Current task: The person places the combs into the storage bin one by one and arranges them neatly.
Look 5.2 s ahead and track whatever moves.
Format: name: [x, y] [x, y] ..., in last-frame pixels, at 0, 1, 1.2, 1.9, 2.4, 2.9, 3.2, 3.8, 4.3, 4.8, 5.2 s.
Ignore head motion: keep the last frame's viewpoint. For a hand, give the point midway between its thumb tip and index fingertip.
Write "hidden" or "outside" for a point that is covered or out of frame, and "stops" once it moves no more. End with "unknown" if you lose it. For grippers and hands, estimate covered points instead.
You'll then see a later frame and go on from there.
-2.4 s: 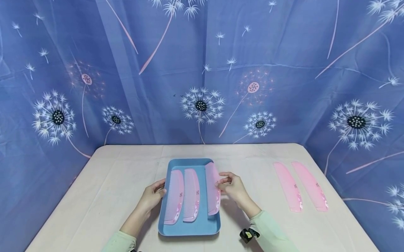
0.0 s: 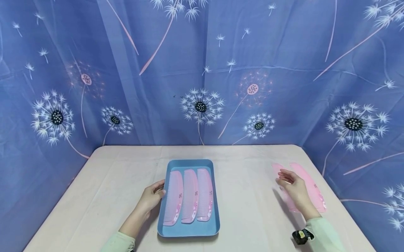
pink plastic comb: [287, 188] [287, 187] [287, 187] [286, 188] [284, 187] [274, 184] [267, 181] [256, 178] [244, 178] [231, 178] [223, 180]
right hand: [281, 174] [292, 183] [292, 184] [291, 183] [291, 183] [283, 180] [276, 177] [265, 174] [252, 173] [239, 173] [232, 174]

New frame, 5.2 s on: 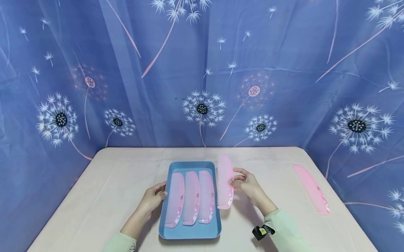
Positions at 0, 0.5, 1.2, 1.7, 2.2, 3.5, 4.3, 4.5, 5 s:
pink plastic comb: [225, 182] [216, 184] [203, 186] [194, 191] [190, 195] [184, 199] stops
right hand: [233, 176] [224, 178] [210, 178] [202, 183] [198, 188] [195, 190] [216, 176] [222, 176] [239, 173]

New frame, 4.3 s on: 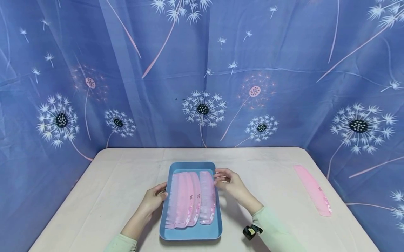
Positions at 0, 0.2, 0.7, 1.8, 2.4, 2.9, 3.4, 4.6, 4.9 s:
pink plastic comb: [314, 190] [314, 190] [314, 190] [314, 190] [314, 190] [314, 190] [313, 190] [302, 191] [288, 187]
right hand: [217, 177] [222, 177] [240, 174] [283, 173] [308, 174] [316, 180] [319, 185] [311, 188] [297, 185]

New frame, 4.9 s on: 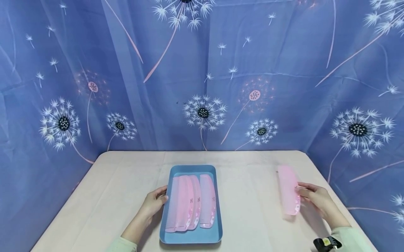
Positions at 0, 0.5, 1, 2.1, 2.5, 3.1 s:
pink plastic comb: [288, 190] [264, 189] [235, 189] [203, 193] [200, 195] [199, 198]
right hand: [298, 189] [274, 186] [244, 185] [212, 188] [208, 190] [208, 191]

